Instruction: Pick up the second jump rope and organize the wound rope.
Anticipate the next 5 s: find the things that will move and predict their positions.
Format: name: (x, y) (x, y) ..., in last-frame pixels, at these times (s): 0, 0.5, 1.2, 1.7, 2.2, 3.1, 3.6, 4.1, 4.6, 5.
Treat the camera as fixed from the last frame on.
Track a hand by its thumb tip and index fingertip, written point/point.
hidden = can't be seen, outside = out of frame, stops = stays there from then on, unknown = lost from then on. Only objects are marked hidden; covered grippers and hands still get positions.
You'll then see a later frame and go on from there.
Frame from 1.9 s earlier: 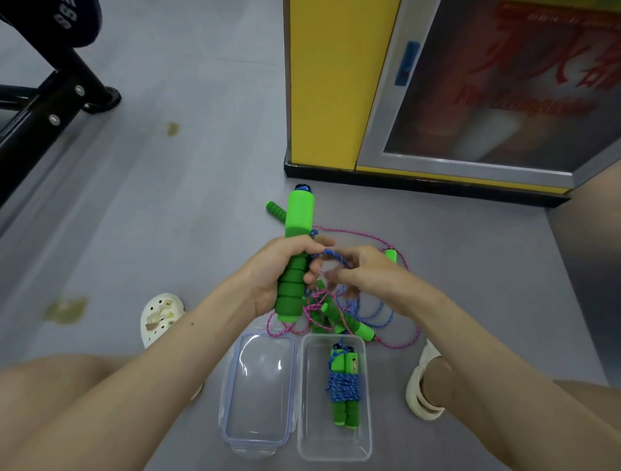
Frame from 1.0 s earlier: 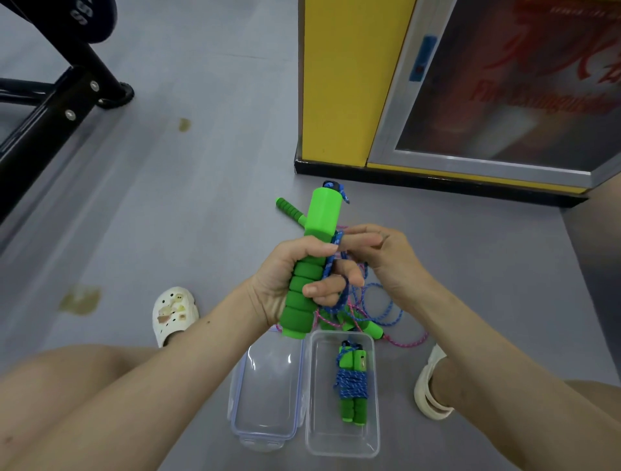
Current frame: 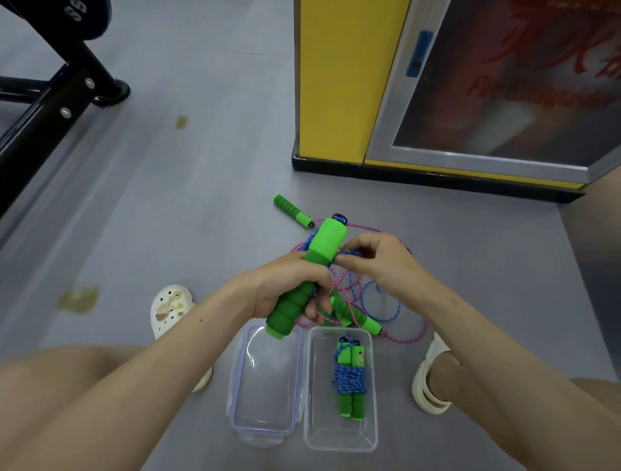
blue jump rope with green handles: (312, 267) (307, 258) (295, 249) (312, 273) (303, 249) (314, 275) (309, 266) (283, 231) (306, 272) (299, 271)
left hand: (330, 287)/(336, 284) (335, 260)/(373, 253) (312, 268)/(312, 245) (333, 295)/(363, 297) (329, 247)/(354, 217) (335, 295)/(358, 299) (331, 271)/(375, 272) (307, 229)/(315, 206) (320, 296)/(323, 300) (322, 279)/(354, 288)
right hand: (333, 259)/(335, 258) (328, 266)/(316, 273) (330, 279)/(331, 284) (337, 250)/(343, 249) (330, 281)/(322, 292) (342, 251)/(335, 247) (337, 250)/(331, 259) (325, 286)/(320, 297) (328, 274)/(321, 271) (331, 247)/(331, 260)

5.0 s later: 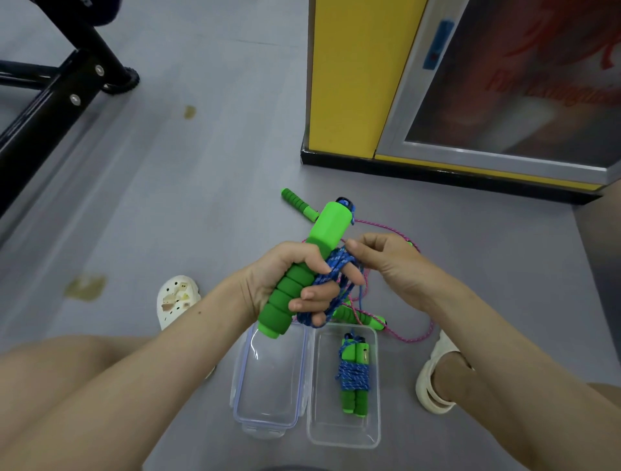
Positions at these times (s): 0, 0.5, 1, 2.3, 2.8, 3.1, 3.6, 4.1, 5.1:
blue jump rope with green handles: (310, 267) (284, 228) (289, 232) (298, 221) (317, 279) (314, 254) (260, 201) (265, 205) (347, 270)
left hand: (335, 276)/(367, 287) (302, 215)/(349, 199) (305, 225)/(339, 204) (331, 236)/(321, 211) (320, 317)/(326, 305) (336, 285)/(383, 274) (287, 207)/(278, 197) (275, 220)/(264, 218) (349, 247)/(340, 247)
right hand: (343, 243)/(342, 257) (401, 219)/(392, 236) (405, 211)/(390, 217) (338, 271)/(333, 276) (362, 260)/(351, 250) (352, 260)/(338, 259) (335, 273)/(339, 283) (340, 285)/(354, 282) (376, 218)/(362, 221)

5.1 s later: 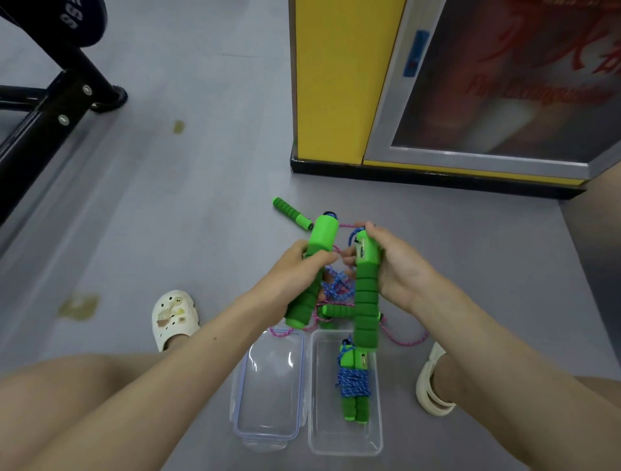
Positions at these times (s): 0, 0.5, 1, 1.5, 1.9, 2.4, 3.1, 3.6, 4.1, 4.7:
blue jump rope with green handles: (338, 277) (343, 273) (338, 272) (334, 268) (337, 276) (340, 273) (324, 268) (306, 259) (328, 275) (322, 271)
left hand: (338, 254)/(329, 254) (352, 264)/(355, 245) (353, 277)/(342, 248) (350, 272)/(340, 239) (358, 285)/(352, 250) (360, 285)/(361, 271) (338, 278)/(348, 263) (323, 265)/(333, 260) (345, 286)/(360, 281) (335, 276)/(347, 269)
right hand: (363, 224)/(350, 227) (352, 226)/(353, 213) (351, 231)/(351, 222) (355, 217)/(351, 216) (351, 231)/(348, 219) (379, 209)/(365, 208) (366, 224)/(363, 230) (369, 221)/(375, 213) (339, 237)/(333, 227) (349, 242)/(351, 227)

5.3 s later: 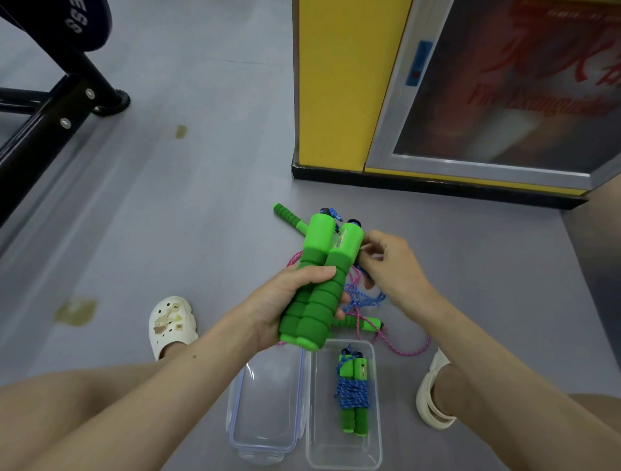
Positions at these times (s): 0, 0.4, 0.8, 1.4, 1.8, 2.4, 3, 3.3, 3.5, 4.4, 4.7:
blue jump rope with green handles: (322, 276) (319, 273) (316, 276) (309, 264) (315, 269) (323, 263) (342, 278) (343, 279) (340, 278) (320, 261) (325, 260)
left hand: (338, 276)/(343, 280) (342, 279)/(342, 276) (337, 275)/(342, 275) (331, 265)/(333, 260) (338, 288)/(330, 268) (329, 279)/(315, 259) (337, 253)/(340, 251) (344, 264)/(355, 262) (335, 257)/(352, 259) (340, 281)/(326, 233) (342, 280)/(328, 229)
right hand: (352, 251)/(344, 247) (358, 248)/(359, 242) (362, 258)/(360, 258) (356, 253)/(351, 245) (340, 261)/(349, 287) (317, 260)/(336, 289) (345, 247)/(359, 269) (349, 242)/(362, 267) (340, 244)/(357, 266) (353, 275)/(350, 271) (358, 257)/(356, 273)

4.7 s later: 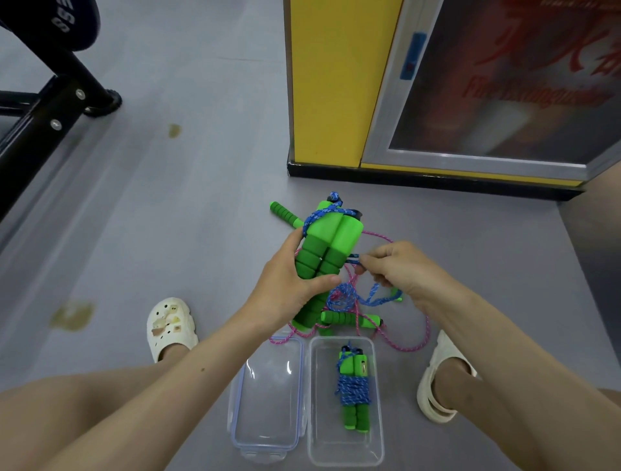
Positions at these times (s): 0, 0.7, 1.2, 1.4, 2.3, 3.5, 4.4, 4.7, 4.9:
blue jump rope with green handles: (322, 258) (324, 254) (341, 260) (336, 265) (318, 249) (332, 252) (320, 235) (314, 234) (322, 232)
left hand: (340, 277)/(325, 226) (307, 272)/(309, 216) (354, 286)/(336, 237) (339, 260)/(332, 253) (331, 276)/(312, 266) (322, 293)/(312, 230) (329, 257)/(327, 245) (321, 260)/(311, 246) (325, 260)/(310, 244)
right hand: (356, 254)/(353, 270) (334, 264)/(340, 291) (341, 243)/(343, 276) (354, 231)/(358, 264) (336, 275)/(335, 280) (326, 244)/(339, 281) (349, 228)/(338, 259) (343, 254)/(337, 264) (344, 246)/(335, 263)

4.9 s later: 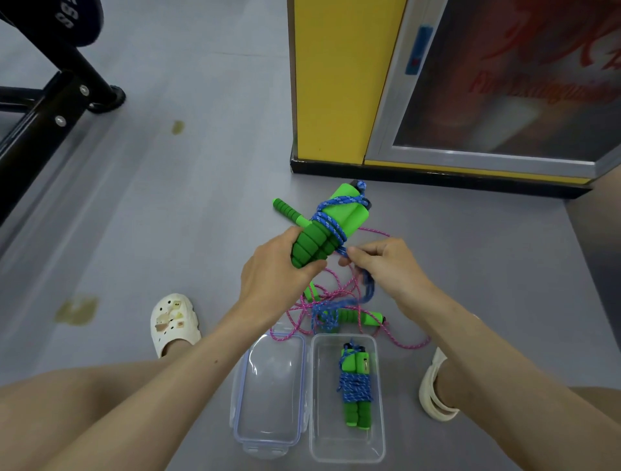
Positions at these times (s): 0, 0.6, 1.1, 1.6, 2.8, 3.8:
blue jump rope with green handles: (324, 229) (325, 230) (342, 247) (340, 246) (322, 233) (335, 247)
left hand: (327, 258)/(312, 242) (301, 266)/(294, 243) (300, 260)/(314, 236) (334, 251)/(325, 241) (321, 260)/(302, 245) (285, 280)/(299, 256)
right hand: (347, 244)/(338, 260) (345, 255)/(329, 264) (346, 224)/(342, 269) (355, 230)/(353, 255) (345, 258)/(343, 270) (338, 262)/(323, 274)

